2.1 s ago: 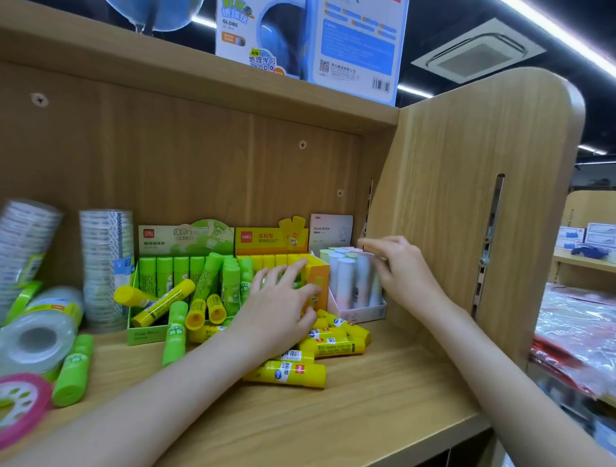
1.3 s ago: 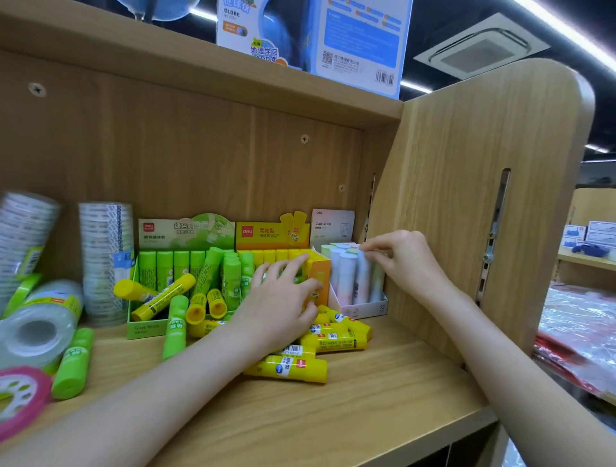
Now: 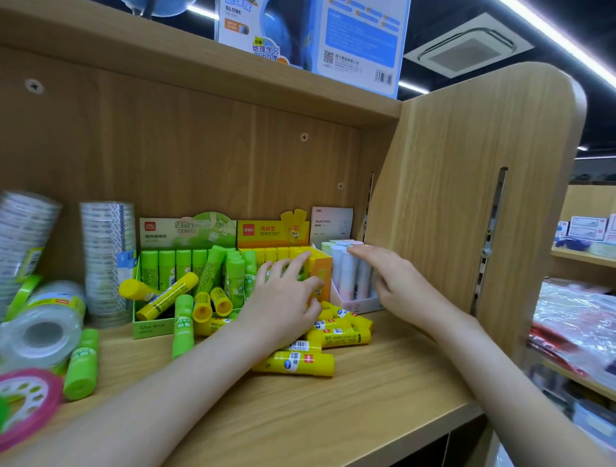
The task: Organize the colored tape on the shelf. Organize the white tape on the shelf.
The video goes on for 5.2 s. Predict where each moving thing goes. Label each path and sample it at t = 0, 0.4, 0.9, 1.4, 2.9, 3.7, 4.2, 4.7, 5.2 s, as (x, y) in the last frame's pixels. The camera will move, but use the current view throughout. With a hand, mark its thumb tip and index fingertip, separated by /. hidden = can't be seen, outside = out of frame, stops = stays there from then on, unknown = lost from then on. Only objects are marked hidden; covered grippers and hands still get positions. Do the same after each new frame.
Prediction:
green glue stick: hidden hidden (274, 275) (265, 279) (209, 231) (207, 282) stops
yellow glue stick: (295, 363) (295, 363) (262, 359) (253, 350) (209, 345) (216, 343) stops
left hand: (318, 289)/(325, 274) (298, 266)/(296, 278) (215, 370)/(228, 344) (238, 367)/(256, 311) (182, 346)/(190, 305) (199, 340)/(185, 310) stops
right hand: (380, 272)/(348, 248) (314, 370)/(306, 330) (253, 371)/(247, 345) (274, 300)/(265, 276) (206, 226)/(205, 201) (200, 272)/(215, 247) (207, 260)/(219, 255) (197, 256)/(212, 239) (200, 253)/(206, 246)

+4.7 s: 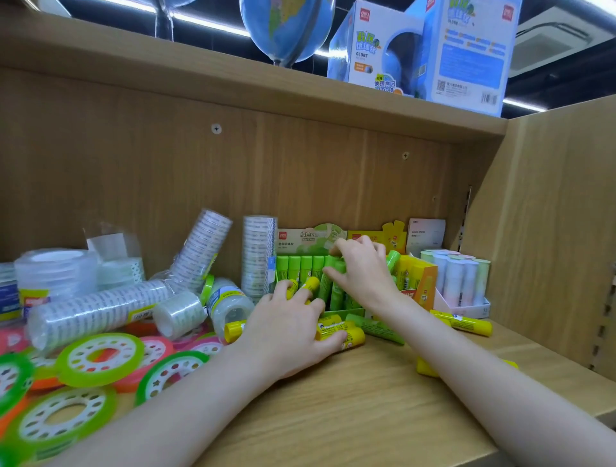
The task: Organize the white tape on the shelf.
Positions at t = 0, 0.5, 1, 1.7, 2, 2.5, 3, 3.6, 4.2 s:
green glue stick: (391, 262) (391, 262) (391, 262) (391, 262) (391, 262) (391, 262) (375, 273) (362, 256) (358, 267)
yellow glue stick: (429, 368) (429, 368) (429, 368) (401, 357) (400, 358) (387, 341) (386, 354) stops
left hand: (354, 333)/(321, 307) (346, 330)/(321, 306) (345, 331)/(320, 306) (352, 334)/(324, 305) (354, 337)/(328, 322) (373, 347)/(366, 321) (368, 349)/(364, 322) (370, 350)/(363, 324) (365, 345)/(363, 323)
right hand: (322, 262)/(330, 247) (324, 259)/(326, 253) (374, 225)/(369, 229) (405, 361)/(408, 325) (418, 358)/(417, 344) (365, 352)/(370, 332) (365, 270)/(356, 255) (358, 251)/(348, 240) (348, 269)/(370, 249)

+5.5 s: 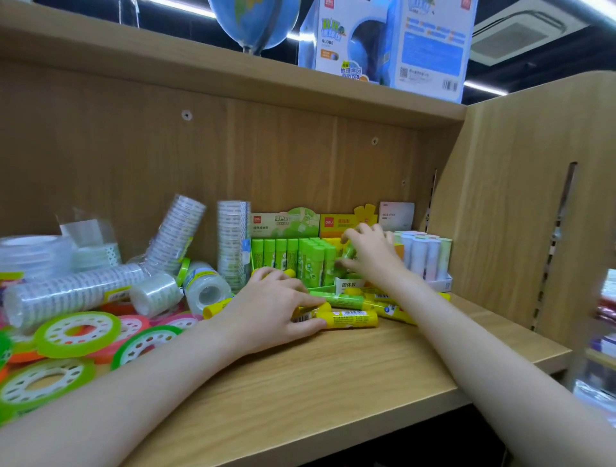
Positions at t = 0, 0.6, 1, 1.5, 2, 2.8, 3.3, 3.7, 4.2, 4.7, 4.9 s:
green glue stick: (348, 252) (317, 221) (308, 224) (301, 263) stops
left hand: (327, 322)/(332, 295) (321, 321)/(319, 296) (318, 323)/(317, 297) (318, 323)/(319, 298) (322, 328)/(308, 285) (315, 322)/(301, 283) (320, 317)/(300, 284) (315, 316)/(304, 281) (323, 319)/(322, 288) (330, 325)/(333, 298) (325, 323)/(328, 294)
right hand: (335, 256)/(342, 238) (309, 217)/(320, 218) (306, 214)/(312, 197) (294, 255)/(301, 242) (286, 248)/(294, 238) (289, 250)/(302, 241) (292, 250)/(304, 240) (301, 252)/(282, 240) (335, 277)/(341, 283) (352, 265)/(346, 261) (345, 247)/(332, 242)

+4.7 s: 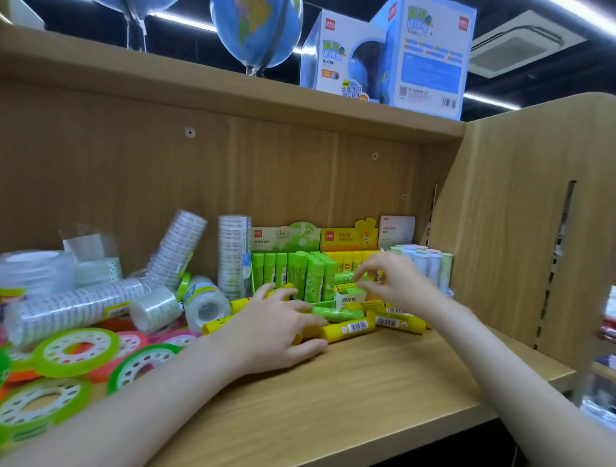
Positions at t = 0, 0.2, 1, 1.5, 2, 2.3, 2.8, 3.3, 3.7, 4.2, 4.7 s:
green glue stick: (338, 315) (338, 315) (338, 315) (338, 315) (338, 315) (314, 344) (327, 269) (297, 274) stops
green glue stick: hidden hidden (353, 277) (353, 277) (353, 277) (353, 277) (353, 277) (353, 277) (353, 277) (353, 277) (353, 221)
left hand: (329, 343)/(333, 314) (324, 342)/(328, 310) (307, 340)/(308, 304) (312, 336)/(299, 304) (331, 354)/(334, 304) (320, 369)/(322, 314) (330, 348)/(321, 313) (303, 335)/(302, 298) stops
right hand: (352, 280)/(346, 276) (345, 262)/(333, 256) (287, 275)/(282, 267) (348, 324)/(336, 310) (326, 307)/(325, 301) (320, 346)/(306, 330) (325, 272)/(324, 254) (283, 269)/(288, 248) (294, 255)/(298, 251) (354, 257)/(343, 255) (353, 226)/(351, 216)

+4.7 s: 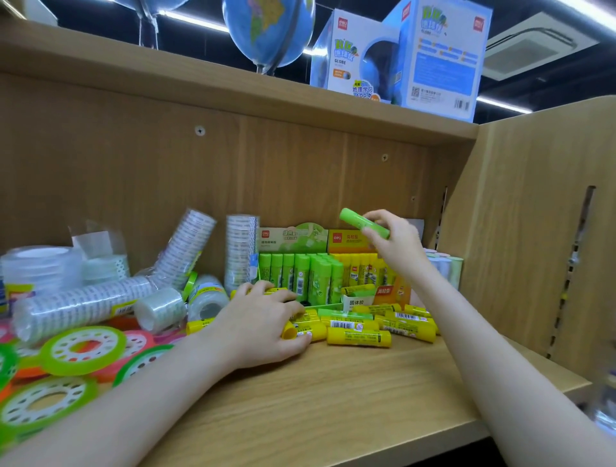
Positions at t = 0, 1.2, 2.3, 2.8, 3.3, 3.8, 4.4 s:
green glue stick: (364, 223) (306, 280) (306, 282) (306, 282) hidden hidden hidden
green glue stick: (360, 290) hidden (353, 291) (357, 275) (309, 252) (305, 280) (306, 279)
left hand: (313, 338)/(311, 302) (311, 331)/(306, 300) (311, 333)/(307, 302) (314, 339)/(309, 304) (309, 327)/(285, 293) (306, 324)/(282, 288) (314, 332)/(297, 293)
right hand: (362, 228)/(360, 218) (307, 263)/(301, 248) (358, 291)/(342, 283) (347, 252)/(350, 252) (307, 230)/(304, 224) (288, 261)/(293, 256) (370, 281)/(358, 277)

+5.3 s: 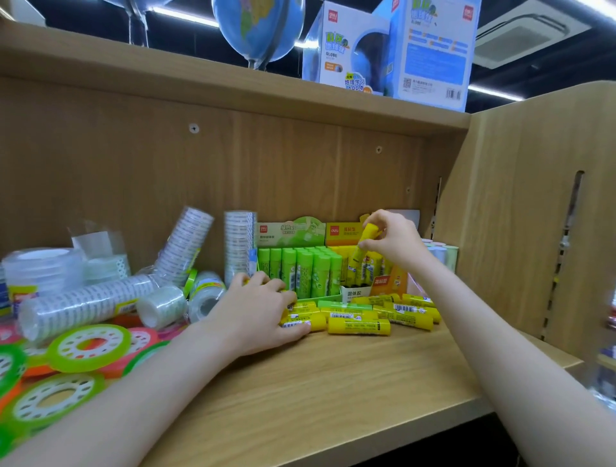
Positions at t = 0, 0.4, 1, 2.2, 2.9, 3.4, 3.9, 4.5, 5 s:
yellow glue stick: (364, 245) (369, 264) (377, 263) hidden hidden hidden hidden hidden hidden
yellow glue stick: (406, 318) (406, 318) (406, 318) (395, 248) (384, 262) (383, 257) (374, 266) hidden hidden
yellow glue stick: hidden hidden hidden (408, 319) (408, 319) (408, 319) (408, 319) (408, 319) (405, 290)
left hand: (313, 326)/(299, 298) (318, 326)/(296, 300) (313, 323)/(295, 297) (357, 328)/(351, 300) (357, 325)/(350, 298) (354, 323)/(348, 297) (353, 324)/(350, 297) (354, 324)/(351, 298) (353, 326)/(356, 295)
right hand: (358, 242)/(361, 225) (359, 257)/(369, 242) (360, 244)/(367, 244) (398, 246)/(402, 234) (370, 252)/(371, 245) (368, 251)/(368, 244) (368, 247)/(376, 242) (390, 241)/(376, 224) (407, 306)/(402, 293)

